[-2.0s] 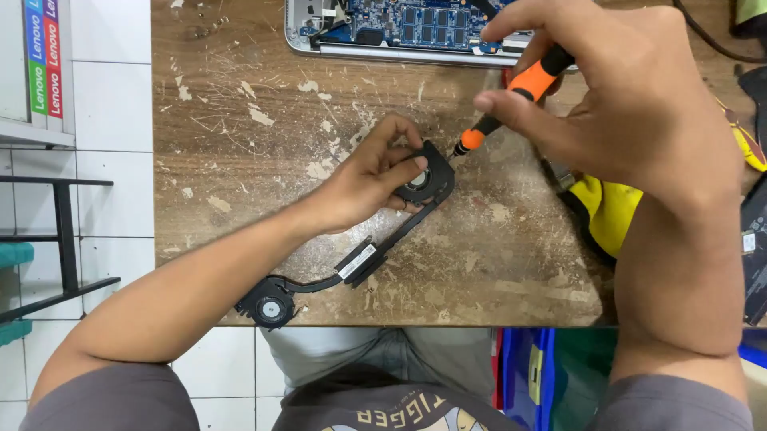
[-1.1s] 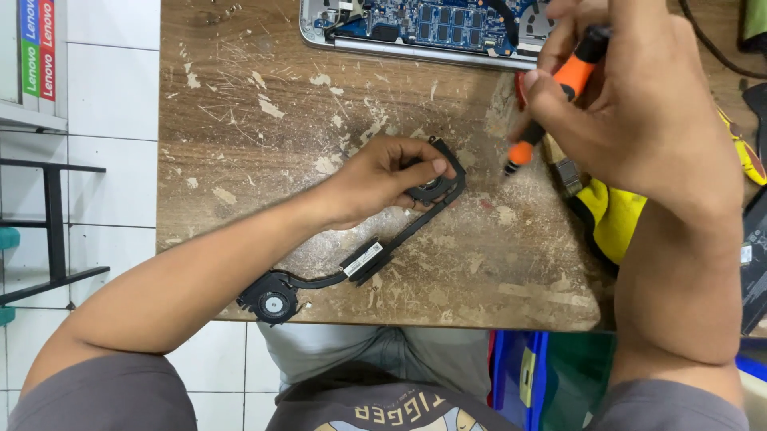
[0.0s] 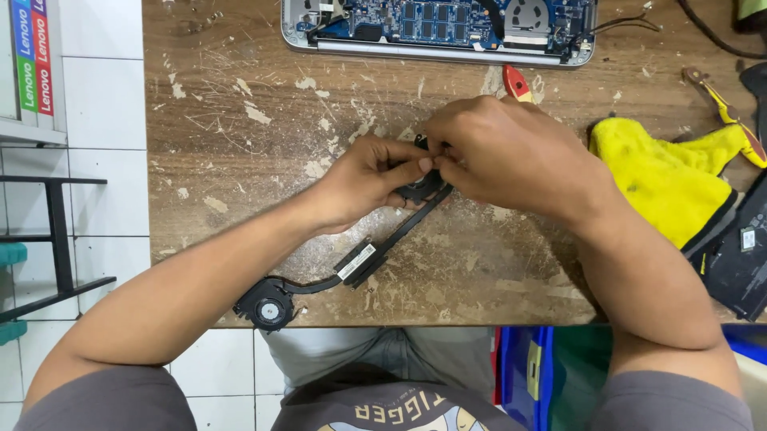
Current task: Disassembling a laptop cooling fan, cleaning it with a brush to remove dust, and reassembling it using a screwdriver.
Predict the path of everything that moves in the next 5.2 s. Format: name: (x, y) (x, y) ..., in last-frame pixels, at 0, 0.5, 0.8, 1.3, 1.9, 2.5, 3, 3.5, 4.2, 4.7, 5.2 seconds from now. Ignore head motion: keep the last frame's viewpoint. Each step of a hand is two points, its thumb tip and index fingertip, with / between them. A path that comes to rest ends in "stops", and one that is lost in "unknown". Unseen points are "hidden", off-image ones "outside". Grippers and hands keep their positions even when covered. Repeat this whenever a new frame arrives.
orange and black screwdriver: hidden hidden hidden (459, 138) (476, 107) (496, 72) (485, 103) (462, 118) (461, 117) (470, 168) (467, 171)
left hand: (428, 168)/(443, 163) (423, 166)/(438, 169) (418, 156)/(433, 163) (422, 157)/(433, 160) (420, 190)/(408, 174) (424, 188)/(405, 160) (430, 178)/(418, 145) (429, 179)/(430, 161) (429, 176)/(429, 173) (437, 184)/(437, 176) (431, 181)/(437, 149)
right hand: (446, 156)/(455, 164) (446, 152)/(458, 164) (429, 149)/(438, 161) (444, 148)/(444, 156) (436, 111)/(438, 112) (481, 85)/(464, 47) (455, 124)/(487, 93) (434, 138)/(471, 94) (431, 139)/(470, 100) (443, 184)/(497, 169) (435, 189)/(500, 168)

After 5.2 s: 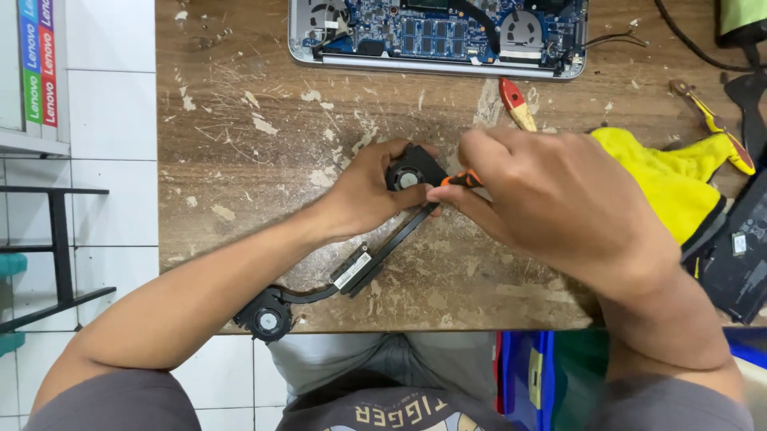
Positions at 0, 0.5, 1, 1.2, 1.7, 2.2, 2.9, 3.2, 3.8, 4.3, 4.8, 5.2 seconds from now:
orange and black screwdriver: (467, 180) (456, 182) (457, 190) (456, 190) (454, 190) (451, 190) (462, 183) (449, 193) stops
left hand: (432, 189)/(438, 158) (440, 194)/(439, 149) (434, 197)/(433, 156) (439, 201)/(436, 161) stops
right hand: (437, 197)/(499, 176) (434, 196)/(475, 163) (441, 215)/(459, 162) (442, 192)/(471, 178) (441, 200)/(473, 184) (444, 197)/(480, 180) (449, 204)/(469, 165) (472, 188)/(484, 194) (467, 185)/(477, 189) (499, 181)/(487, 195) (509, 185)/(479, 199) (459, 204)/(486, 190)

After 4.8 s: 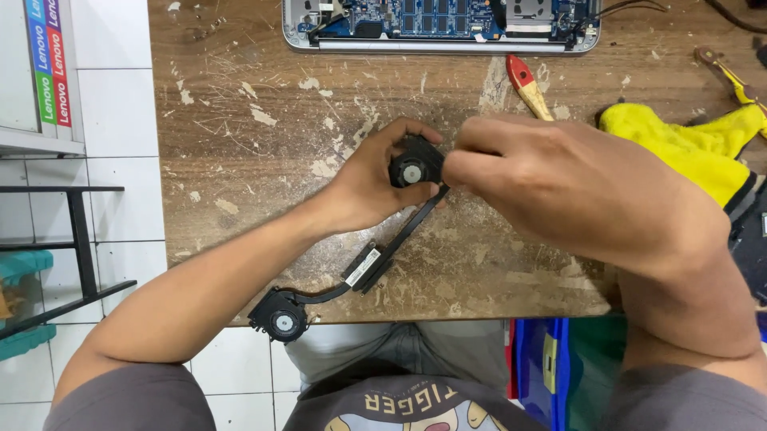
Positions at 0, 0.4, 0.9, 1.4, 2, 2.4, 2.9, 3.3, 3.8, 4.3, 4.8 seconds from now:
orange and black screwdriver: (453, 178) (453, 178) (453, 178) (454, 177) (491, 157) (493, 156) (486, 162) (491, 155) (482, 165) (474, 178) (476, 176)
right hand: (514, 169)/(483, 184) (462, 190)/(491, 175) (462, 188)/(499, 180) (465, 188)/(497, 177) (515, 163)/(492, 182) (514, 161)/(493, 181) (496, 165)/(473, 178) (506, 161)/(490, 176) (504, 161)/(485, 182) (491, 173)/(465, 191) (504, 172)/(473, 191)

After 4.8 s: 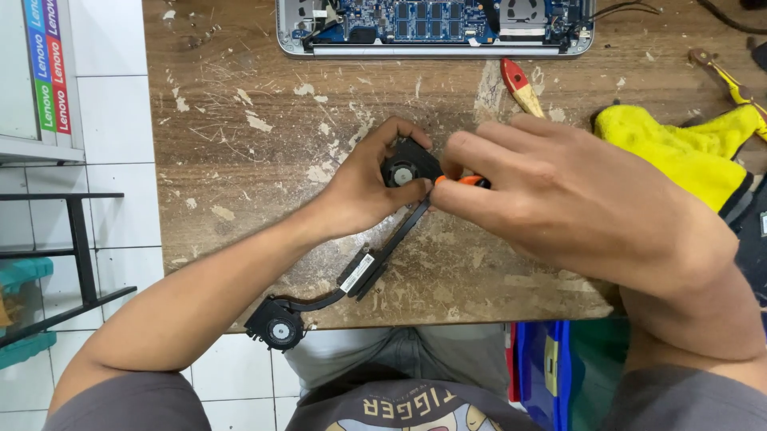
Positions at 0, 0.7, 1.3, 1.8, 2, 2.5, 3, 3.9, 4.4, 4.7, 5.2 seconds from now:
orange and black screwdriver: (470, 181) (451, 179) (448, 180) (468, 176) (448, 181) (450, 177) (449, 176) (453, 176) (452, 174) (471, 168) (474, 161)
right hand: (498, 176)/(467, 196) (444, 209)/(480, 174) (453, 190)/(491, 180) (457, 195)/(496, 169) (485, 171)/(483, 182) (455, 209)/(453, 156) (452, 207)/(460, 157) (459, 211)/(472, 164) (456, 192)/(465, 152) (492, 168)/(462, 180) (459, 176)/(456, 175)

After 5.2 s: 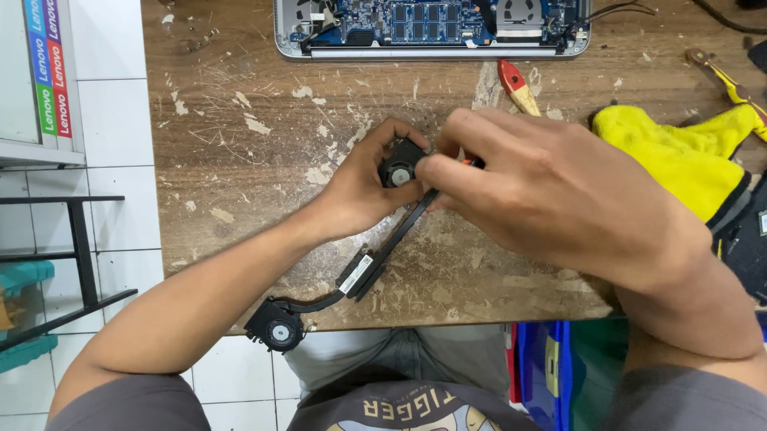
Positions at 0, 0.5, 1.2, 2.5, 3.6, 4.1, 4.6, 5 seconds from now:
orange and black screwdriver: (471, 162) (441, 183) (443, 175) (447, 178) (472, 167) (476, 164) (474, 171) (452, 180)
right hand: (456, 176)/(453, 175) (449, 201)/(458, 177) (445, 182)/(476, 172) (453, 200)/(469, 170) (463, 171)/(461, 180) (448, 202)/(458, 176) (479, 173)/(455, 179) (475, 178)/(475, 171)

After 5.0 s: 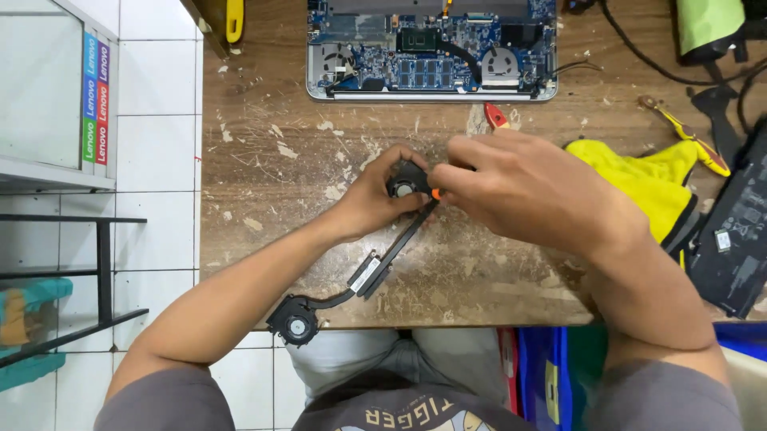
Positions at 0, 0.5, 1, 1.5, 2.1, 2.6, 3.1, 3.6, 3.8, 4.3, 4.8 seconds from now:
black dual-fan heatsink assembly: (382, 263) (403, 252) (411, 253) stops
orange and black screwdriver: (439, 193) (477, 175) (486, 169) (493, 162) (487, 168) (482, 172) (475, 182) (531, 142) (548, 128) (532, 156) (492, 183)
left hand: (430, 201)/(425, 170) (453, 198)/(456, 164) (461, 192)/(470, 159) (458, 191)/(464, 157) (458, 200)/(462, 168) (461, 193)/(464, 169) (458, 193)/(461, 168) (457, 191)/(465, 166) stops
right hand: (456, 191)/(456, 185) (476, 176)/(485, 168) (488, 172)/(489, 160) (491, 164)/(499, 150) (474, 177)/(518, 162) (494, 172)/(494, 165) (501, 170)/(496, 175) (521, 159)/(524, 141) (530, 129)/(555, 120) (521, 146)/(556, 100) (472, 189)/(476, 186)

